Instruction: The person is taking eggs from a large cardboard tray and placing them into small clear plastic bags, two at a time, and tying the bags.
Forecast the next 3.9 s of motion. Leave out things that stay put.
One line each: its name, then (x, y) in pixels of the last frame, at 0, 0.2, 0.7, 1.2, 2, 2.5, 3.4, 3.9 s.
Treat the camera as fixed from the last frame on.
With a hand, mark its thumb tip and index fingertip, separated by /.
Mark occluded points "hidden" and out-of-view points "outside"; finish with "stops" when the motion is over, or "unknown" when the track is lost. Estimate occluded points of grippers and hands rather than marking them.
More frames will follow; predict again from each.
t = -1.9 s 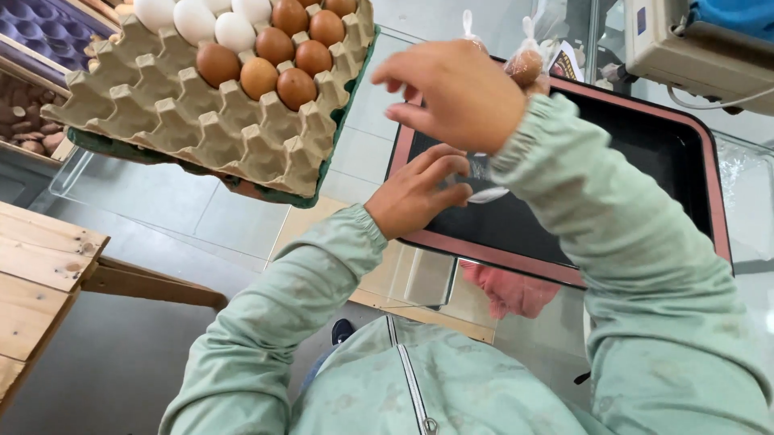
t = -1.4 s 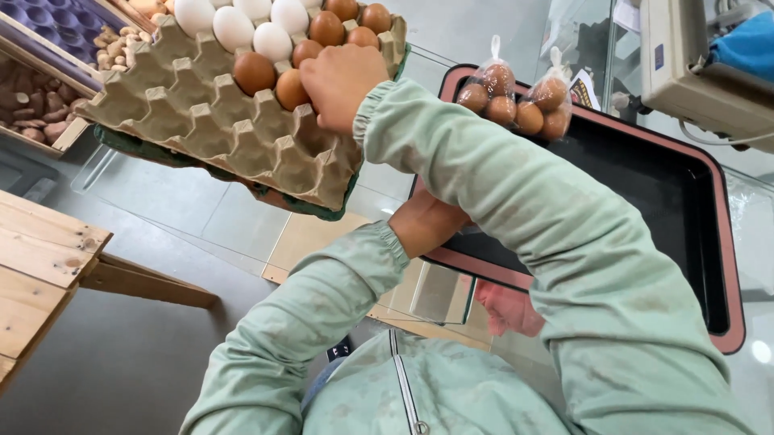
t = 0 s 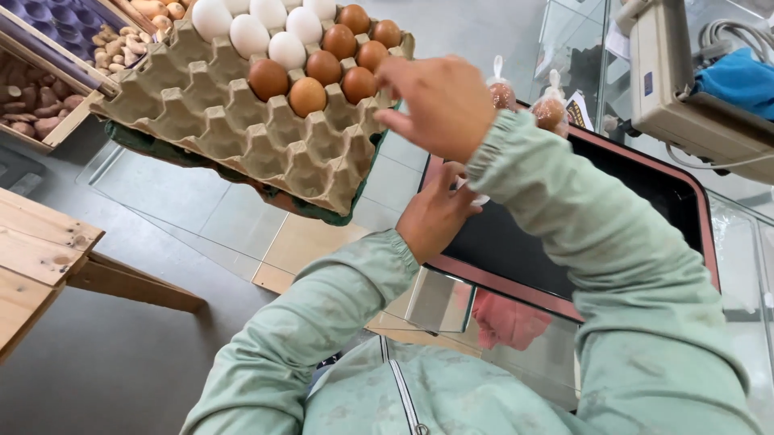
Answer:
light brown egg: (307, 95) (304, 98) (334, 69) (479, 166) (480, 182) (478, 181) (475, 180) hidden
brown egg: (269, 80) (269, 80) (269, 80) (269, 80) (269, 80) (274, 83) (501, 166) (474, 181)
left hand: (474, 196)/(485, 177) (466, 188)/(476, 163) (473, 202)/(471, 187) (475, 198)/(459, 187) (470, 197)/(461, 190) (464, 202)/(462, 216) (475, 197)/(464, 189) (483, 196)/(462, 189)
right hand: (381, 115)/(394, 91) (309, 109)/(311, 87) (332, 92)/(330, 42) (473, 181)/(477, 144) (397, 108)/(400, 80) (283, 70)/(263, 71) (516, 185)/(502, 146) (478, 192)/(475, 165)

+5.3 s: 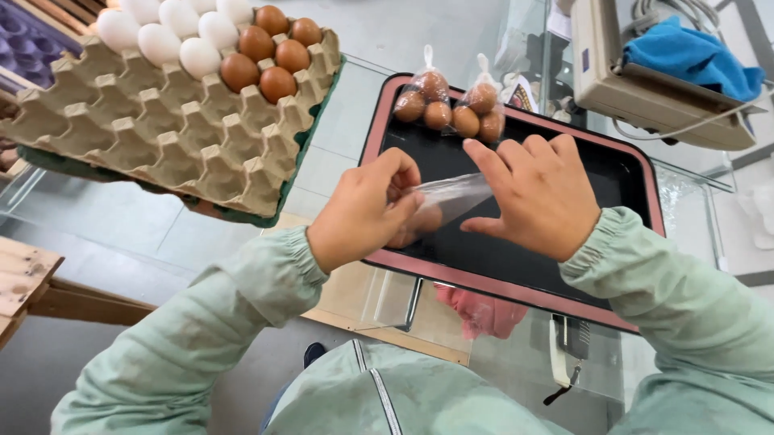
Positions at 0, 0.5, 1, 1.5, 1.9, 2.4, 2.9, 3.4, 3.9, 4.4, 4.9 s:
clear plastic bag: (433, 205) (429, 209) (451, 189) (438, 230) (453, 217) (451, 216) (452, 211) (450, 207) (452, 215) (447, 213) (444, 220)
left hand: (418, 201)/(416, 186) (403, 198)/(415, 184) (442, 217)/(448, 208) (479, 187)/(480, 193) (461, 174)/(467, 172) (460, 176)/(460, 173) (453, 169)/(445, 165) (458, 193)/(449, 151) (438, 188)/(448, 175) (443, 179)/(450, 178) (459, 186)/(457, 183)
right hand: (474, 218)/(474, 148) (463, 206)/(461, 221) (496, 171)/(451, 159) (438, 221)/(437, 213) (442, 203)/(455, 198) (452, 187)/(455, 178) (460, 181)/(469, 166) (467, 183)/(459, 169) (458, 195)/(459, 199) (468, 181)/(463, 193) (462, 188)/(460, 199)

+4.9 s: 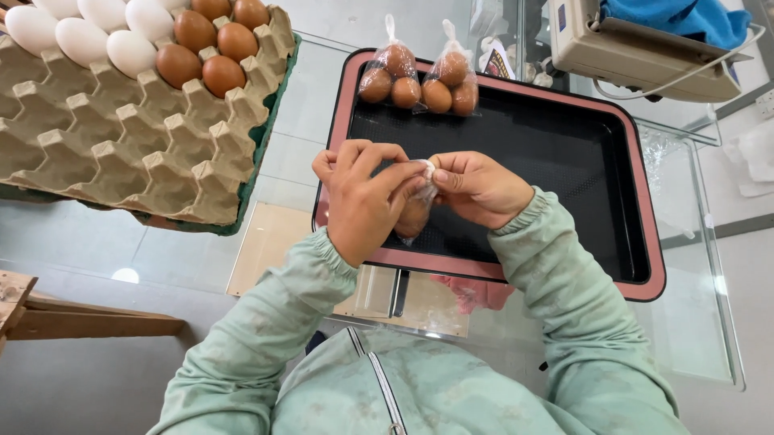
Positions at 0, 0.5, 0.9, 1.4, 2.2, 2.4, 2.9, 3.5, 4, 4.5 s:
clear plastic bag: (415, 208) (412, 204) (422, 203) (428, 201) (510, 133) (513, 116) (503, 96) (489, 105) stops
brown egg: hidden hidden hidden hidden (519, 145) (521, 131) (511, 115) (502, 126) stops
light brown egg: hidden hidden hidden hidden (491, 134) (495, 119) (484, 101) (473, 116) stops
brown egg: hidden hidden hidden hidden (527, 127) (530, 111) (512, 90) (500, 95) stops
left hand: (423, 173)/(421, 169) (418, 167)/(414, 169) (403, 165)/(399, 173) (410, 162)/(403, 170) (373, 156)/(377, 151) (372, 163)/(377, 159) (368, 167)/(372, 162) (367, 167)/(372, 163) (380, 179)/(384, 175) (345, 185)/(349, 145)
right hand: (431, 172)/(430, 184) (424, 182)/(422, 174) (446, 185)/(441, 173) (438, 170)/(444, 173) (537, 98)/(530, 105) (539, 77)/(533, 84) (520, 55)/(514, 61) (502, 40)/(496, 24) (284, 52)/(262, 32) (231, 81)/(206, 53)

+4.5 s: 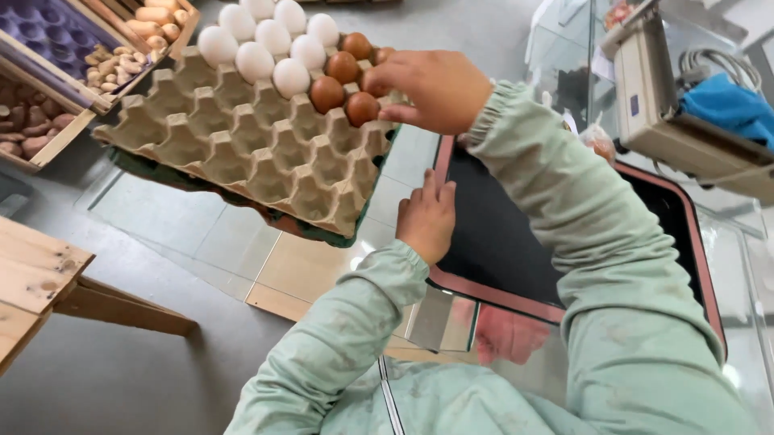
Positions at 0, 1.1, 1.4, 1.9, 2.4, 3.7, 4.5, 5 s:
clear plastic bag: hidden (733, 252) outside (621, 240) (543, 260) (585, 383) (578, 327) (500, 253)
left hand: (435, 219)/(448, 185) (400, 229)/(420, 201) (498, 234)/(516, 203) (624, 231)/(641, 224) (549, 229)/(546, 213) (577, 364)/(541, 381) (586, 387)/(541, 361) (482, 249)/(481, 261)
right hand: (389, 119)/(375, 94) (741, 278)/(733, 277) outside (663, 216)/(659, 196) (595, 267)/(629, 255) (602, 387)/(579, 362) (601, 368)/(592, 344) (528, 294)/(530, 277)

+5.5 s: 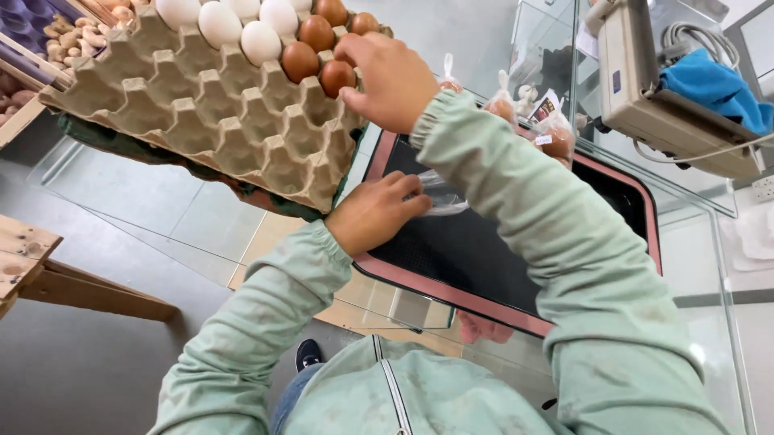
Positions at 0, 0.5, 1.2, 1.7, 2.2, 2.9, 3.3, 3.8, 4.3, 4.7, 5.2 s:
clear plastic bag: (443, 193) (440, 199) (415, 173) (424, 175) (415, 188) (420, 180) (414, 187) (423, 172) (422, 171) (422, 177) (427, 184)
brown egg: (337, 77) (378, 120) (426, 171) (423, 173) hidden hidden hidden (429, 171) (427, 170) hidden hidden
brown egg: (300, 62) (300, 62) (300, 62) (300, 62) (289, 56) (425, 168) (412, 176) (410, 177) (408, 176) hidden hidden
brown egg: (348, 50) (348, 50) (348, 50) (348, 50) (348, 50) (348, 50) (348, 50) (348, 50) (348, 40) (424, 163) (430, 170)
left hand: (410, 207)/(420, 206) (411, 210)/(427, 202) (410, 192)/(417, 194) (410, 187)/(417, 193) (408, 199)/(422, 189) (412, 195)/(413, 182) (408, 198)/(404, 184) (408, 193)/(406, 182) (408, 195)/(408, 180) (416, 193)/(407, 182) (420, 188)/(414, 184)
right hand: (346, 93)/(341, 63) (328, 89)/(332, 51) (424, 178)/(432, 153) (418, 138)/(420, 122) (290, 72)/(292, 44) (423, 186)/(424, 155) (409, 190)/(405, 160) (368, 75)/(364, 42) (344, 60)/(352, 30) (426, 170)/(425, 140) (442, 197)/(436, 150)

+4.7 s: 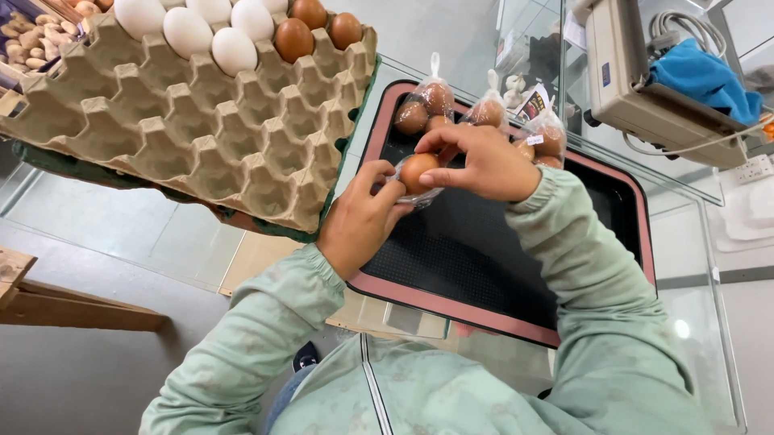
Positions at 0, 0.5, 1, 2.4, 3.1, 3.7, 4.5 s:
clear plastic bag: (416, 186) (422, 195) (430, 197) (450, 251) (492, 242) (497, 245) (498, 238)
brown egg: (418, 173) (425, 180) (437, 196) (457, 246) hidden hidden hidden
left hand: (411, 203)/(401, 192) (415, 199)/(408, 195) (420, 192)/(409, 186) (445, 221)/(441, 235) (473, 266)/(475, 258) (511, 214)/(515, 210) (510, 214)/(502, 210)
right hand: (420, 181)/(418, 148) (438, 206)/(430, 157) (460, 185)/(462, 179) (482, 255)/(489, 271) (499, 272)/(469, 231) (479, 240)/(491, 236) (501, 222)/(495, 208)

